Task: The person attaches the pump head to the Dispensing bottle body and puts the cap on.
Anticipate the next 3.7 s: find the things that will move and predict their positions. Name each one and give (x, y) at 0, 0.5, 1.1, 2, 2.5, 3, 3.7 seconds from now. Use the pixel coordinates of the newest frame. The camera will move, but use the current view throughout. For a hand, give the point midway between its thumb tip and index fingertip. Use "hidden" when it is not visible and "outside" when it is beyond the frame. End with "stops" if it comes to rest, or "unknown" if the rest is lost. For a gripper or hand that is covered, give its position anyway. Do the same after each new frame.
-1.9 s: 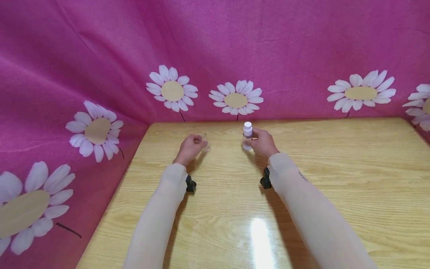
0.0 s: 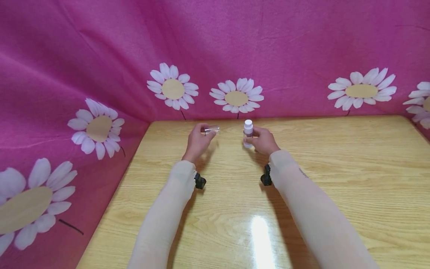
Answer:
clear plastic bottle cap: (212, 131) (215, 128) (221, 124) (236, 115) (244, 115) (247, 119) (249, 124)
left hand: (215, 129) (217, 125) (220, 123) (240, 115) (247, 115) (251, 120) (252, 120)

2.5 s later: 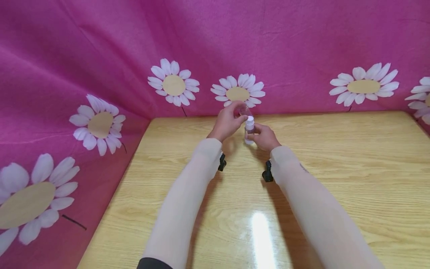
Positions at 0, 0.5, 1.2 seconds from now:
clear plastic bottle cap: (245, 111) (249, 116) (250, 121)

